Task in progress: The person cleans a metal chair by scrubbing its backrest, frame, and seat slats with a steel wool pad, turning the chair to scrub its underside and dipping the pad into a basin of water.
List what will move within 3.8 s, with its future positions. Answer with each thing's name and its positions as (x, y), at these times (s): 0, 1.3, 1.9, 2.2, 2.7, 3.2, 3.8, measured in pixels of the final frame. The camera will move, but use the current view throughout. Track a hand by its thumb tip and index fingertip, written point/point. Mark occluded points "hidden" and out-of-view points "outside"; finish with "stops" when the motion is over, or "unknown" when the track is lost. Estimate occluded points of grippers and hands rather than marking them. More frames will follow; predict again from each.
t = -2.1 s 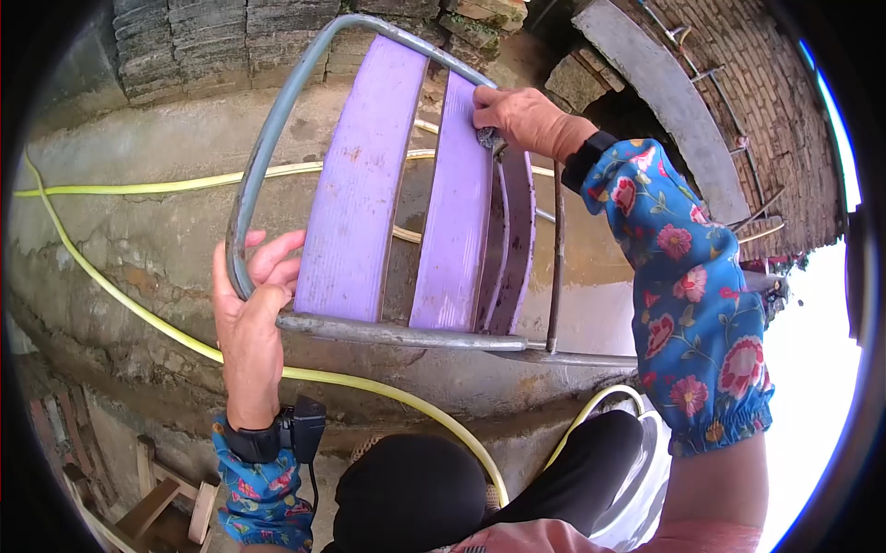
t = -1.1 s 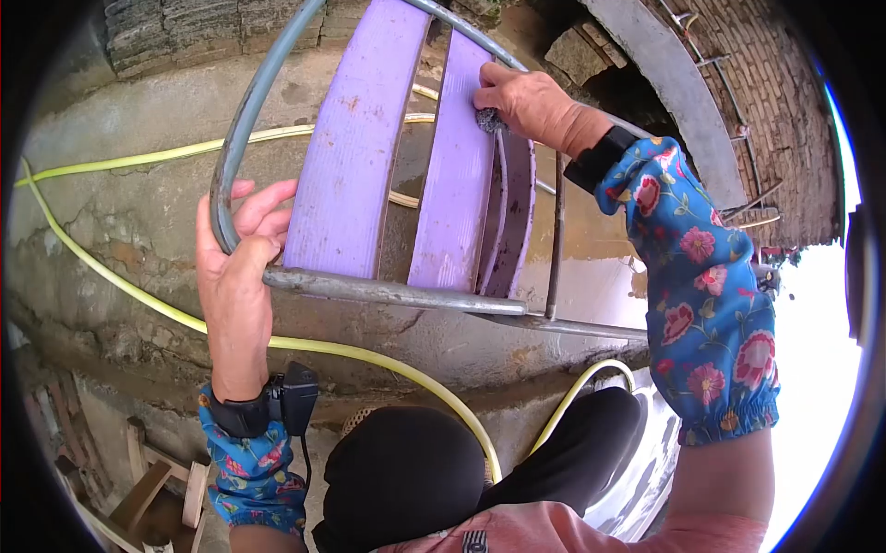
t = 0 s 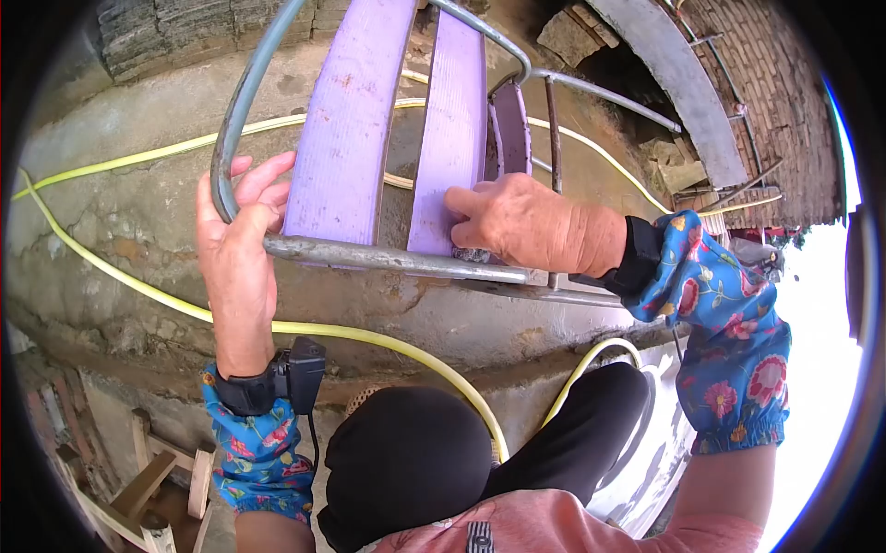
metal chair with purple slats: (453, 133) (454, 123) (441, 122) (397, 113) (375, 139) (380, 166) (373, 171)
steel wool pad: (472, 252) (434, 222) (458, 59) (454, 92) (464, 66) (450, 72) (469, 57)
left hand: (267, 202)/(248, 157) (269, 210)/(242, 171) (275, 219)/(243, 172) (280, 225)/(247, 181) (289, 249)/(254, 198) (290, 258)/(253, 201) (296, 260)/(280, 221)
right hand: (489, 231)/(481, 228) (441, 200)/(433, 184) (455, 49)/(449, 40) (449, 80)/(444, 69) (457, 52)/(455, 44) (427, 55)/(439, 52) (431, 43)/(453, 27)

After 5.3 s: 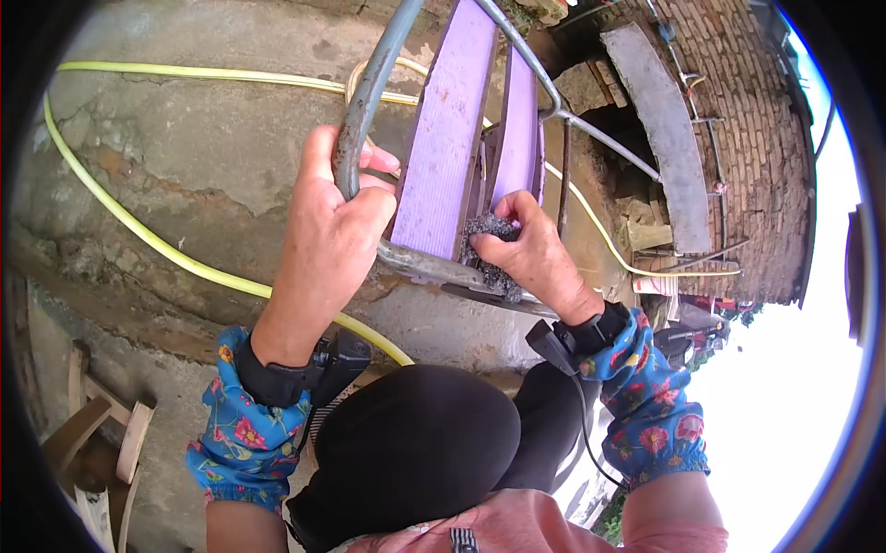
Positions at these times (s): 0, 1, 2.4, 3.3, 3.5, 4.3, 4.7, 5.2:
metal chair with purple slats: (518, 145) (503, 137) (512, 139) (513, 127) (517, 121) (548, 131) (479, 165) (462, 140)
steel wool pad: (489, 246) (457, 227) (490, 115) (501, 69) (502, 42) (535, 186) (625, 412) (536, 451)
left hand: (373, 192)/(373, 152) (369, 189)/(370, 160) (372, 203)/(367, 160) (366, 214)/(360, 166) (370, 212)/(366, 163) (368, 210)/(365, 166) (364, 190)/(351, 156) (380, 183)/(366, 154)
right hand: (483, 230)/(507, 209) (469, 207)/(462, 188) (481, 93)/(488, 76) (489, 44)/(503, 38) (490, 25)/(509, 22) (546, 179)/(557, 161) (631, 404)/(626, 404) (540, 445)/(535, 445)

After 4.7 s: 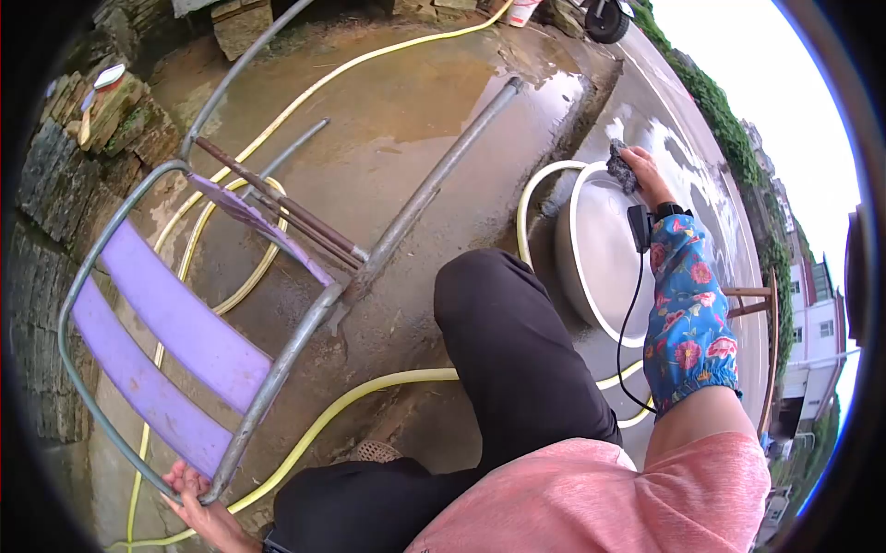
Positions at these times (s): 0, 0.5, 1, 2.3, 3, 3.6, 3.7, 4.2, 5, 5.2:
metal chair with purple slats: (187, 321) (169, 330) (162, 339) (142, 408) (136, 405) (134, 404) (134, 406) (116, 394) (135, 397) (135, 398)
steel wool pad: (622, 169) (601, 277) (193, 348) (89, 330) (97, 360) (86, 334) (96, 349) (165, 445) (193, 485) (187, 475)
left hand: (183, 480)/(169, 470) (176, 478)/(165, 470) (184, 486)/(167, 478) (200, 491)/(178, 484) (196, 490)/(173, 482) (198, 488)/(173, 480) (197, 488)/(173, 480) (182, 482)/(162, 474) stops
right hand: (615, 156)/(613, 159) (597, 268)/(593, 271) (188, 342)/(168, 334) (85, 327)/(76, 317) (96, 351)/(92, 348) (86, 328)/(80, 323) (94, 345)/(90, 341) (157, 429)/(149, 429) (193, 472)/(186, 473) (174, 453)/(169, 455)

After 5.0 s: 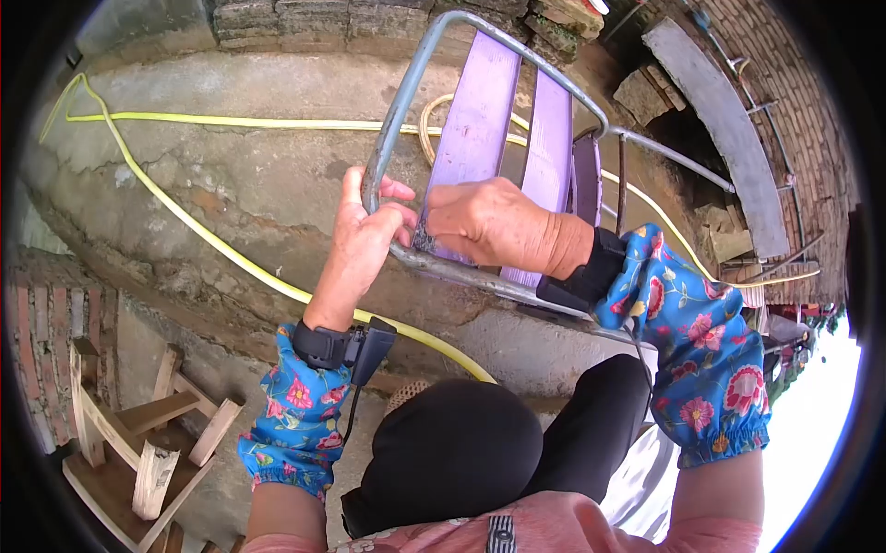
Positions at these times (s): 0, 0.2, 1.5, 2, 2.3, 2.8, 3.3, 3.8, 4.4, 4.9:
metal chair with purple slats: (547, 169) (547, 169) (529, 204) (521, 208) (520, 216) (535, 191) (528, 177) (507, 136) (519, 175) (561, 200)
steel wool pad: (422, 238) (425, 226) (457, 169) (448, 167) (444, 174) (449, 139) (456, 91) (407, 173) (431, 147) (480, 165)
left hand: (395, 209)/(390, 179) (398, 210)/(393, 180) (392, 202)/(385, 175) (387, 204)/(378, 177) (389, 207)/(382, 180) (393, 211)/(386, 182) (385, 217)/(381, 185) (358, 226)/(354, 195) (376, 231)/(371, 195) (419, 208)/(409, 180)
right hand: (449, 239)/(454, 232) (456, 208)/(460, 203) (480, 184)/(481, 177) (461, 194)/(463, 187) (463, 193)/(467, 187) (461, 163)/(464, 159) (469, 111)/(468, 105) (433, 160)/(431, 151) (455, 144)/(451, 137) (500, 168)/(496, 157)

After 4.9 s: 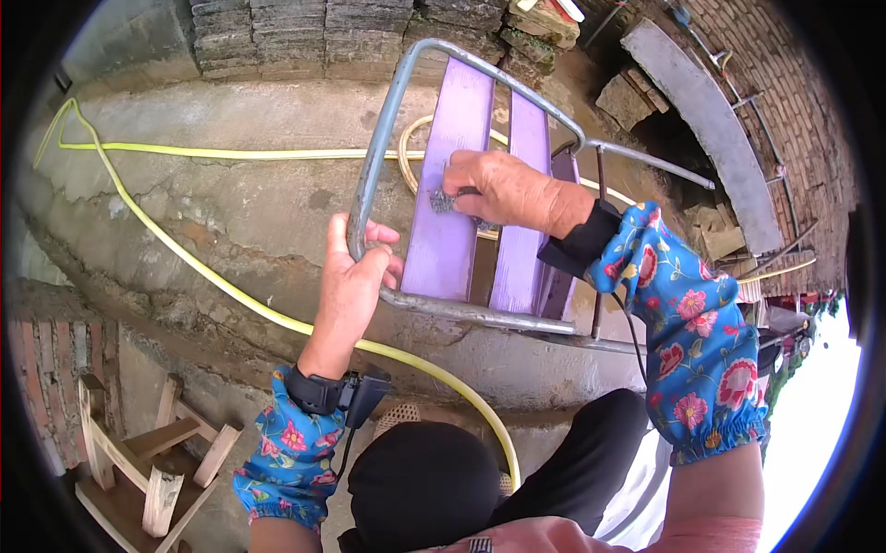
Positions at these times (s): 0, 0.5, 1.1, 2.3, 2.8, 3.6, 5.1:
metal chair with purple slats: (523, 232) (534, 206) (537, 217) (521, 219) (518, 212) (513, 208) (510, 205)
steel wool pad: (443, 200) (434, 299) (422, 316) (524, 333) (417, 327) (435, 328) (502, 136)
left hand: (383, 250)/(372, 224) (373, 243)/(354, 245) (350, 211)/(369, 236) (351, 221)/(367, 248) (342, 215)/(361, 240) (335, 215)/(355, 238) (374, 272)/(353, 233)
right hand: (464, 202)/(459, 191) (450, 294)/(445, 285) (446, 324)/(447, 310) (531, 338)/(535, 329) (440, 328)/(437, 317) (452, 331)/(441, 321) (509, 149)/(510, 138)

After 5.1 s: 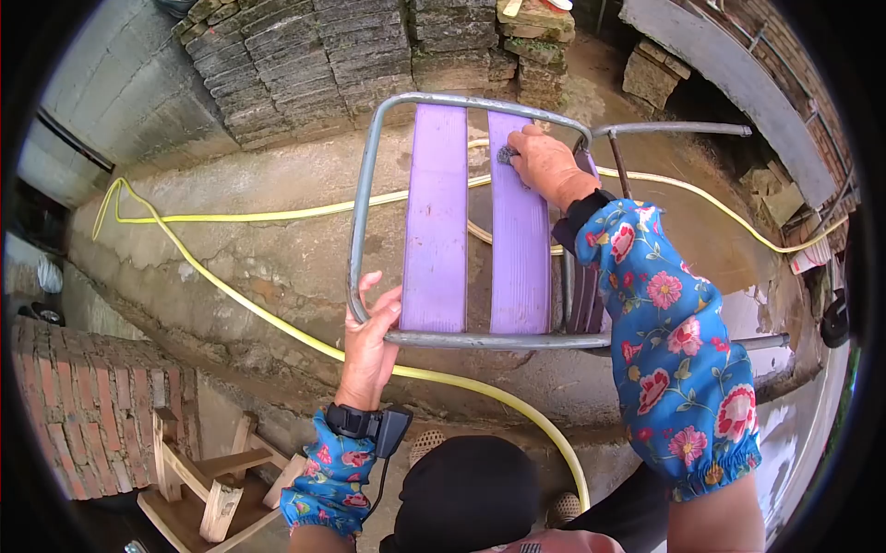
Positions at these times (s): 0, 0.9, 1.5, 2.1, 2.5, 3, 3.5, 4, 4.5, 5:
metal chair with purple slats: (519, 224) (485, 204) (466, 215) (479, 216) (500, 213) (497, 200) (533, 204) (525, 209) (523, 207) (517, 205)
steel wool pad: (507, 155) (341, 245) (442, 103) (404, 108) (431, 89) (562, 122) (490, 86) (492, 91) (497, 96) (536, 106)
left hand: (398, 309)/(378, 277) (395, 323)/(368, 275) (382, 325)/(360, 279) (384, 320)/(363, 271) (398, 307)/(376, 258) (388, 299)/(370, 249) (400, 299)/(379, 245) (396, 304)/(373, 252) stops
right hand: (517, 166)/(516, 155) (352, 235)/(341, 223) (436, 104)/(435, 98) (419, 107)/(410, 101) (437, 87)/(433, 81) (570, 124)/(564, 117) (505, 86)/(503, 74) (509, 95)/(506, 86) (512, 101)/(511, 92) (540, 106)/(538, 99)

